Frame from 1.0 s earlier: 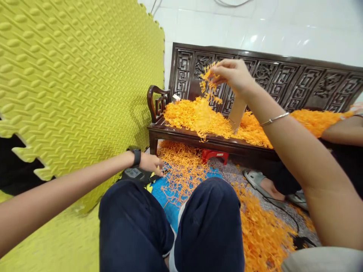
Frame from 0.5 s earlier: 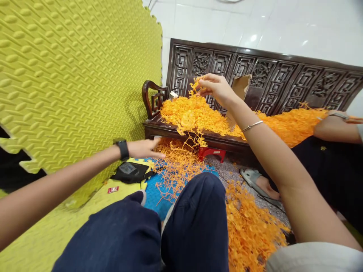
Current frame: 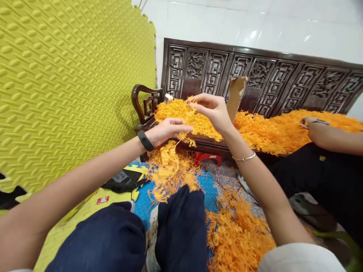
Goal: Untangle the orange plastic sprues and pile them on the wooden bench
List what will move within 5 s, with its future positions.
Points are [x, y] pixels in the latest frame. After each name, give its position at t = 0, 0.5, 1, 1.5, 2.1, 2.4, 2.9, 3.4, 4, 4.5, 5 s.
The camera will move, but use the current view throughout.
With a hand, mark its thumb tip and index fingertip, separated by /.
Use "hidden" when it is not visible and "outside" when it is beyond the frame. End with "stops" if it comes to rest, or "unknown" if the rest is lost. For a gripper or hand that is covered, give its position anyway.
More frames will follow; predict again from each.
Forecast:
tangled orange plastic sprue bunch: [173, 155] [173, 150] [174, 155] [184, 148] [179, 167] [178, 180] [185, 183] [174, 169] [164, 163] [165, 158] [160, 156]
left hand: [193, 128]/[190, 130] [187, 121]/[188, 137] [184, 134]/[183, 144] [181, 143]/[176, 154] [180, 155]/[168, 161] [178, 168]/[167, 173] [187, 177]/[179, 183] [175, 158]/[164, 164] [166, 139]/[165, 148] [170, 144]/[165, 152] [165, 148]/[156, 155]
right hand: [191, 107]/[189, 105] [201, 114]/[202, 113] [201, 128]/[206, 125] [207, 132]/[209, 137] [192, 167]/[193, 166] [192, 182]/[192, 186] [205, 179]/[206, 186] [224, 194]/[227, 202] [182, 152]/[182, 156] [183, 153]/[183, 153] [221, 169]/[222, 168]

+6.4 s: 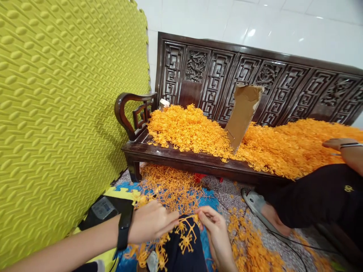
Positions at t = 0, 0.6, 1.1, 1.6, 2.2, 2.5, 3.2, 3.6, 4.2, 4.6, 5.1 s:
tangled orange plastic sprue bunch: [173, 234] [167, 227] [178, 207] outside outside outside outside outside [186, 216] [195, 222] [170, 256]
left hand: [176, 220]/[167, 223] [173, 203]/[164, 212] [181, 185]/[180, 190] [207, 253]/[192, 263] outside outside [197, 260]/[175, 265] [195, 244]/[184, 258] [185, 189]/[185, 198] [197, 196]/[192, 205] [188, 224]/[175, 238]
right hand: [205, 207]/[203, 209] [214, 158]/[211, 153] [212, 193]/[194, 187] [229, 241]/[229, 245] outside outside outside [210, 178]/[206, 179] [211, 183]/[197, 183] [198, 210]/[200, 210] [236, 255]/[241, 267]

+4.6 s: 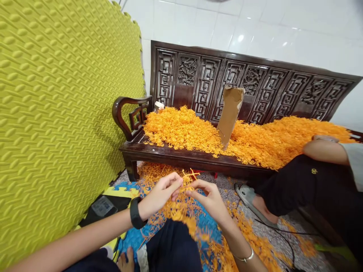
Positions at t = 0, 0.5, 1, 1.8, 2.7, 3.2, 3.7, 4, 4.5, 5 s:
tangled orange plastic sprue bunch: [183, 202] [160, 225] [174, 202] [176, 200] [169, 210] [173, 205] [169, 206] [167, 208] [175, 217] [175, 220]
left hand: [184, 181]/[181, 190] [175, 200]/[166, 214] [183, 182]/[179, 192] [183, 177]/[180, 185] [176, 196]/[173, 207] [173, 178]/[175, 180] [167, 173]/[170, 176] [169, 176]/[170, 181] [180, 185]/[176, 195] [181, 189]/[176, 201]
right hand: [186, 194]/[188, 195] [219, 231]/[224, 241] [208, 134]/[207, 137] [184, 183]/[182, 177] [200, 161]/[199, 164] [186, 172]/[179, 178] [186, 201]/[181, 193] [191, 198]/[188, 195] [201, 194]/[202, 196] [205, 197]/[207, 200]

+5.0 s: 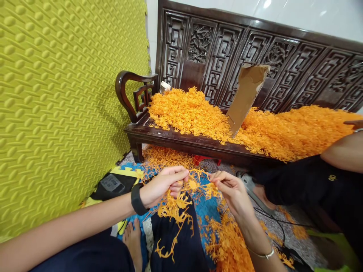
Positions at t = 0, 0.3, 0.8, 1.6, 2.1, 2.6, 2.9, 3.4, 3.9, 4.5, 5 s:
tangled orange plastic sprue bunch: [183, 200] [182, 201] [171, 183] [172, 184] [176, 184] [182, 196] [185, 194] [186, 193] [186, 187] [184, 186] [175, 188]
left hand: [190, 171]/[185, 182] [193, 175]/[187, 186] [172, 163]/[166, 171] [174, 162]/[173, 171] [170, 163]/[170, 171] [182, 178]/[174, 188] [189, 181]/[180, 189] [190, 173]/[182, 183] [189, 167]/[182, 177] [182, 168]/[175, 178] [169, 166]/[163, 177]
right hand: [214, 181]/[216, 184] [214, 183]/[217, 187] [220, 189]/[217, 188] [196, 171]/[189, 163] [207, 176]/[205, 165] [219, 176]/[219, 177] [224, 174]/[225, 174] [224, 168]/[224, 169] [222, 160]/[223, 162] [226, 158]/[229, 161] [219, 186]/[220, 183]

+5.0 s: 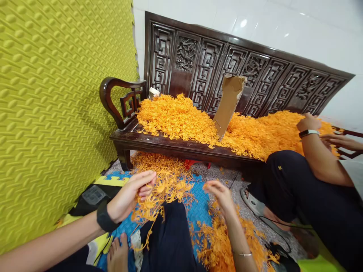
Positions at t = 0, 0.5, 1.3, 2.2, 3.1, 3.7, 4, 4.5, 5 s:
tangled orange plastic sprue bunch: [162, 196] [154, 197] [162, 200] [154, 245] [158, 181] [164, 192] [165, 197] [161, 202] [166, 215]
left hand: [156, 175]/[150, 186] [151, 172]/[146, 185] [158, 174]/[152, 185] [172, 224]/[158, 239] [151, 153]/[146, 165] [164, 169]/[159, 180] [167, 176]/[162, 188] [165, 178]/[159, 190] [171, 195]/[162, 208]
right hand: [208, 190]/[208, 187] [210, 162]/[209, 152] [178, 188]/[178, 192] [224, 237]/[232, 245] [196, 150]/[195, 144] [193, 179]/[191, 181] [200, 177]/[199, 178] [192, 195]/[188, 191] [205, 194]/[206, 192]

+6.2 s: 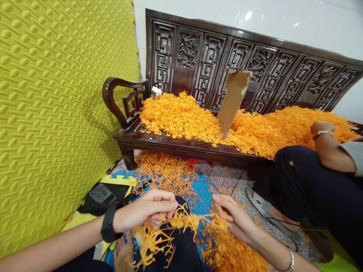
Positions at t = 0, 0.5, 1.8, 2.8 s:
tangled orange plastic sprue bunch: [173, 228] [181, 210] [191, 231] [183, 183]
left hand: [180, 205]/[168, 217] [176, 190]/[166, 207] [182, 212]/[166, 232] [187, 176]/[179, 179]
right hand: [212, 199]/[221, 221] [218, 181]/[229, 203] [227, 203]/[245, 228] [206, 180]/[200, 181]

